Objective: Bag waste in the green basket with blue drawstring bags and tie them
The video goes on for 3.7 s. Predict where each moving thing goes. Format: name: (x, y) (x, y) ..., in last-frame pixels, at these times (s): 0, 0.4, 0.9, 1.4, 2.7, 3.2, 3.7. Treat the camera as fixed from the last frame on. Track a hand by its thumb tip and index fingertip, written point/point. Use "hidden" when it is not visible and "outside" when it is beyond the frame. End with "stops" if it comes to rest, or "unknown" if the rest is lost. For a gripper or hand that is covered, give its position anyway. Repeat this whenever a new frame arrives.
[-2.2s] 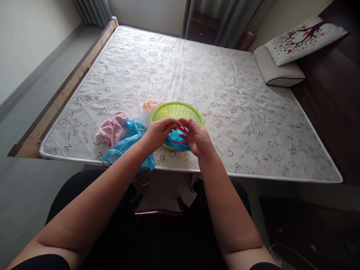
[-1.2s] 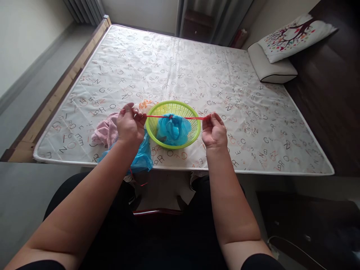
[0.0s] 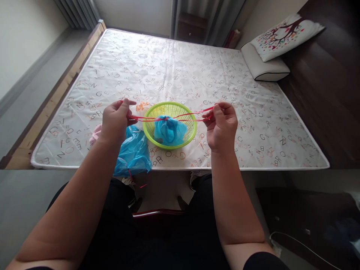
filled blue drawstring bag: (169, 130) (172, 141) (170, 141) (160, 136) (152, 110) (161, 101) (167, 94)
green plastic basket: (170, 124) (170, 124) (170, 124) (170, 124) (179, 129) (192, 132) hidden
left hand: (130, 96)/(131, 103) (168, 114)/(167, 112) (174, 122)/(172, 113) (124, 93)/(107, 67) (102, 73)/(97, 82) unknown
right hand: (215, 103)/(213, 104) (169, 126)/(167, 126) (160, 135)/(161, 113) (160, 140)/(159, 137) (186, 131)/(192, 122) (206, 132)/(206, 125) unknown

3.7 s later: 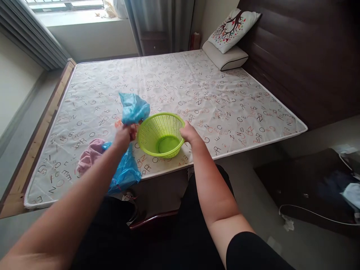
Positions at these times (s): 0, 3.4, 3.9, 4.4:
filled blue drawstring bag: (133, 109) (147, 123) (148, 123) (144, 122)
left hand: (132, 123)/(131, 126) (148, 166)/(147, 165) (149, 166)/(148, 165) (135, 152)/(134, 151)

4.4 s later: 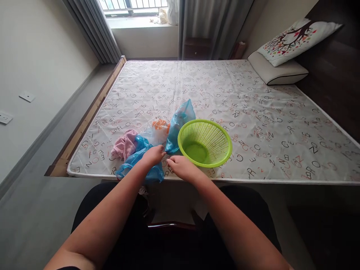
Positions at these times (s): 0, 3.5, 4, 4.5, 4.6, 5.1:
green plastic basket: (204, 143) (204, 143) (195, 161) (175, 157) (180, 161) (185, 166)
pink cloth: (124, 145) (199, 134) (195, 150) (182, 157) (177, 147) (188, 151)
left hand: (165, 150)/(163, 148) (178, 136)/(176, 133) (182, 168)/(181, 151) (166, 166)/(164, 149) (169, 170)/(169, 152) (173, 171)/(174, 155)
right hand: (167, 158)/(168, 165) (194, 143)/(199, 136) (191, 154)/(197, 147) (177, 163)/(176, 162) (178, 158)/(175, 158) unknown

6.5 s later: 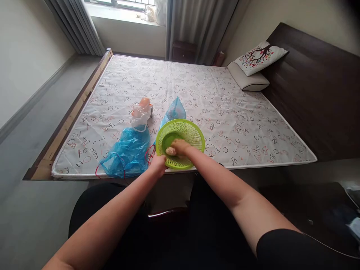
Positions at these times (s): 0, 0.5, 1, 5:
empty blue drawstring bag: (127, 153) (127, 153) (127, 153) (119, 158)
green plastic basket: (180, 144) (181, 144) (186, 147) (181, 125)
pink cloth: (171, 150) (175, 146) (180, 145) (106, 136)
left hand: (172, 157)/(168, 148) (171, 155)/(168, 147) (175, 155)/(170, 150) (149, 161)/(148, 157)
right hand: (173, 152)/(172, 150) (174, 153)/(174, 148) (184, 153)/(180, 145) (142, 138)/(142, 137)

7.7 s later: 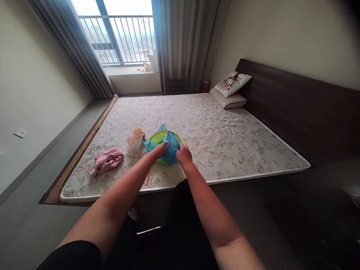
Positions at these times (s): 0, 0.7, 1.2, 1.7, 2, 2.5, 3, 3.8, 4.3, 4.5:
empty blue drawstring bag: (169, 148) (170, 154) (159, 168) (149, 175) (148, 176) (149, 176) (150, 177) (150, 184) (152, 183) (151, 169)
green plastic basket: (161, 142) (161, 142) (161, 142) (161, 142) (161, 142) (161, 142) (161, 142) (148, 186) (151, 183) (149, 169)
right hand: (177, 151)/(176, 148) (173, 157)/(172, 158) (176, 167)/(176, 167) (170, 162)/(173, 160) (169, 162)/(171, 158) (165, 175)/(170, 175) (173, 167)/(179, 157) (164, 159)/(164, 161) (168, 160)/(170, 161) (169, 164)/(170, 161)

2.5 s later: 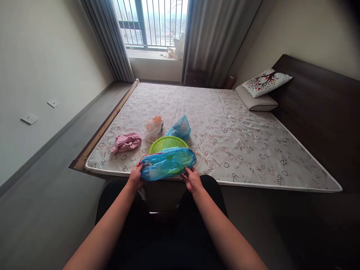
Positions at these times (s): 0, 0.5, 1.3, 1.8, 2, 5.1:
empty blue drawstring bag: (168, 164) (168, 165) (167, 171) (169, 170) (169, 157) (170, 154)
green plastic basket: (169, 150) (169, 150) (167, 173) (169, 170) (169, 157) (168, 156)
left hand: (144, 163)/(145, 161) (146, 164)/(145, 154) (148, 153)/(151, 155) (155, 157)/(153, 158) (151, 154)/(151, 154) (153, 154)/(154, 145)
right hand: (184, 166)/(187, 166) (193, 160)/(198, 152) (184, 150)/(184, 152) (189, 152)/(188, 153) (189, 156)/(188, 153) (160, 173)/(161, 171)

